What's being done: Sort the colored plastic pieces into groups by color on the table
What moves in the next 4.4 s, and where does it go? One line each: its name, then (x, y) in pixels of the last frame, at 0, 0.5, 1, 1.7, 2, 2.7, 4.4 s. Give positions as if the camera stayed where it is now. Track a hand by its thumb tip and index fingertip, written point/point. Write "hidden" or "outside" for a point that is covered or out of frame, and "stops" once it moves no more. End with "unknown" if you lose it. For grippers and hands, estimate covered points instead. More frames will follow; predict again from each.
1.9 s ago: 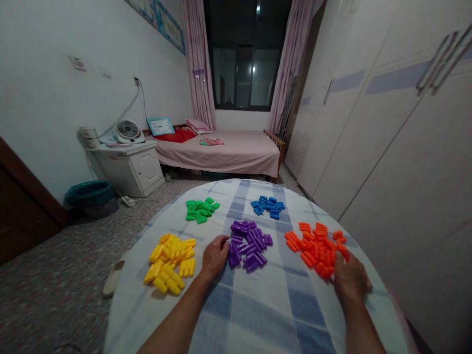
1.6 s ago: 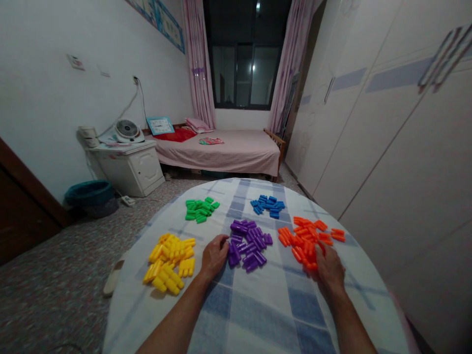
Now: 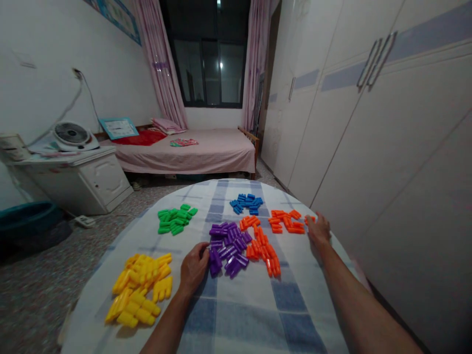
yellow plastic pieces: (141, 289) (141, 289) (141, 289) (141, 289) (147, 281) (175, 272) hidden
left hand: (208, 249)/(211, 245) (209, 248)/(211, 246) (209, 249)/(212, 246) (184, 260)/(189, 247) (133, 271)/(131, 259) (158, 263)/(156, 249) unknown
right hand: (310, 217)/(317, 213) (279, 222)/(276, 218) (268, 233)/(269, 223) (278, 262)/(279, 248) (278, 264)/(276, 252) stops

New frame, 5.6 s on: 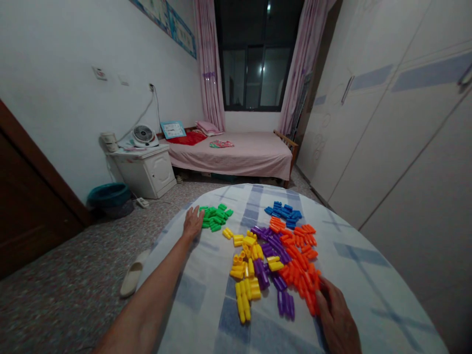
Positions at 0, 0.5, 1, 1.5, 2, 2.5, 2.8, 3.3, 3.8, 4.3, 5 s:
orange plastic pieces: (300, 259) (300, 259) (300, 259) (300, 259) (301, 259) (304, 259) (303, 264) (307, 276) (300, 282) (296, 294) (299, 285)
yellow plastic pieces: (248, 269) (248, 269) (248, 269) (248, 269) (248, 269) (248, 269) (249, 273) (245, 286) (242, 278) (244, 292) (240, 280)
green plastic pieces: (215, 216) (222, 220) (238, 235) (238, 238) (243, 235) (239, 237) (242, 237) (245, 227) (245, 229) (247, 227) (247, 236)
blue plastic pieces: (284, 213) (284, 213) (284, 213) (284, 214) (280, 220) (278, 234) (278, 233) (278, 247) (276, 251) (278, 251) (277, 257)
purple plastic pieces: (271, 261) (271, 261) (271, 261) (271, 261) (271, 261) (271, 261) (279, 253) (275, 278) (274, 287) (274, 296) (272, 300)
left hand: (203, 213)/(204, 210) (223, 205)/(225, 205) (238, 207)/(241, 206) (255, 202)/(256, 201) (274, 202)/(279, 205) (260, 200)/(262, 206) (270, 204)/(272, 214) (262, 234)/(269, 235) (238, 242)/(237, 233) (266, 241)/(269, 236) (225, 322)/(226, 269)

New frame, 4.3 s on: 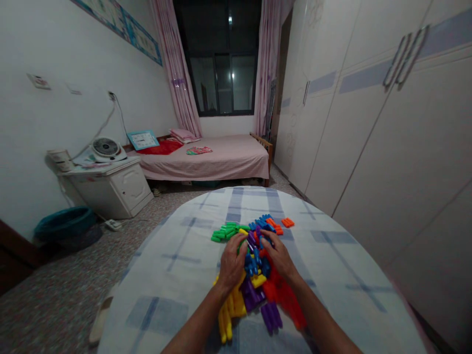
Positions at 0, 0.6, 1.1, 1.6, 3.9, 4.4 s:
orange plastic pieces: (280, 290) (283, 280) (271, 265) (263, 276) (267, 243) (265, 244)
yellow plastic pieces: (233, 300) (229, 289) (236, 272) (235, 267) (245, 261) (240, 266)
blue plastic pieces: (256, 251) (251, 259) (251, 259) (255, 227) (255, 223) (252, 233)
purple plastic pieces: (258, 298) (259, 299) (258, 303) (251, 307) (256, 278) (251, 280)
left hand: (246, 242)/(250, 237) (212, 341)/(209, 281) (242, 292)/(237, 264) (255, 253)/(255, 229) (271, 294)/(263, 257) (238, 225)/(237, 219)
right hand: (261, 238)/(259, 231) (301, 320)/(302, 280) (271, 282)/(272, 259) (262, 251)/(260, 235) (278, 255)/(269, 247) (272, 219)/(263, 216)

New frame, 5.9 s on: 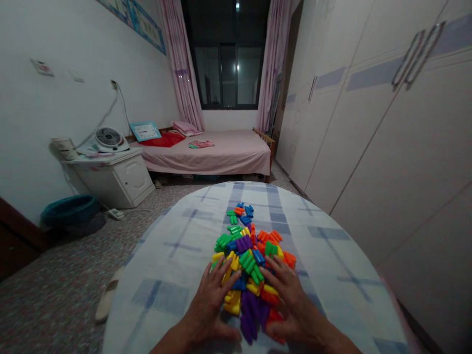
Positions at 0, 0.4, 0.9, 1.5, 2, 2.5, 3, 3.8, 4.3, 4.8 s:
orange plastic pieces: (271, 246) (277, 246) (279, 261) (279, 261) (279, 261) (267, 266) (263, 260) (268, 246) (264, 235) (263, 247)
yellow plastic pieces: (230, 275) (236, 273) (232, 258) (232, 258) (232, 258) (232, 267) (243, 271) (232, 268) (231, 255) (233, 252)
green plastic pieces: (236, 247) (226, 235) (220, 253) (226, 253) (219, 254) (229, 238) (221, 225) (235, 248) (230, 238) (225, 238)
blue plastic pieces: (247, 241) (245, 219) (241, 235) (249, 241) (243, 252) (237, 253) (239, 245) (238, 256) (236, 243) (233, 247)
purple plastic pieces: (252, 310) (242, 254) (253, 253) (253, 253) (253, 253) (250, 256) (243, 248) (242, 236) (239, 228) (238, 234)
left hand: (240, 337)/(241, 272) (243, 263)/(242, 238) (233, 211)/(233, 210) (260, 216)/(259, 216) (246, 226)/(247, 223) (224, 243)/(224, 235) (254, 240)/(257, 232) (263, 346)/(276, 334) (248, 297)/(248, 280) (217, 269)/(210, 251)
right hand: (267, 327)/(260, 271) (252, 266)/(245, 245) (290, 229)/(288, 225) (295, 230)/(291, 228) (292, 230)/(288, 228) (271, 244)/(271, 235) (264, 237)/(260, 229) (262, 302)/(267, 267) (255, 269)/(258, 246) (275, 242)/(273, 234)

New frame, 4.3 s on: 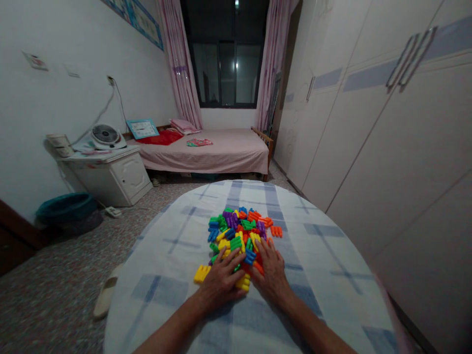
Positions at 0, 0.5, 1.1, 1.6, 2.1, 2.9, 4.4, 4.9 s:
orange plastic pieces: (262, 231) (261, 244) (261, 235) stops
blue plastic pieces: (235, 239) (231, 244) (231, 252) stops
small bunch of orange pieces: hidden hidden hidden (263, 270) (263, 270) (265, 269) (285, 275) (283, 263)
left hand: (246, 290)/(246, 274) (216, 264)/(209, 247) (207, 255)/(196, 246) (201, 249)/(201, 240) (204, 248)/(208, 241) (204, 248)/(209, 243) unknown
right hand: (253, 264)/(256, 242) (272, 239)/(271, 231) (280, 267)/(283, 250) (279, 271)/(276, 259) (271, 272)/(271, 259) (270, 276)/(266, 268) (282, 275)/(278, 261) (283, 264)/(279, 262)

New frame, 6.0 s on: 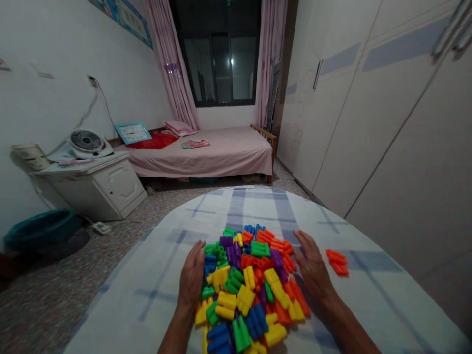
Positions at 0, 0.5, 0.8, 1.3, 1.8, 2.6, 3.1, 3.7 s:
orange plastic pieces: (274, 267) (259, 268) (263, 272) stops
blue plastic pieces: (237, 310) (238, 316) (238, 321) stops
small bunch of orange pieces: hidden hidden (276, 258) (282, 255) (284, 254) (295, 249) (321, 259) (321, 259)
left hand: (202, 250)/(205, 243) (213, 255)/(215, 244) (202, 249)/(209, 245) (201, 250)/(210, 248) stops
right hand: (297, 249)/(293, 233) (270, 264)/(266, 246) (281, 262)/(273, 248) (287, 257)/(282, 248) (284, 260)/(280, 246) (297, 252)/(291, 245) (290, 256)/(285, 245) (290, 255)/(286, 242)

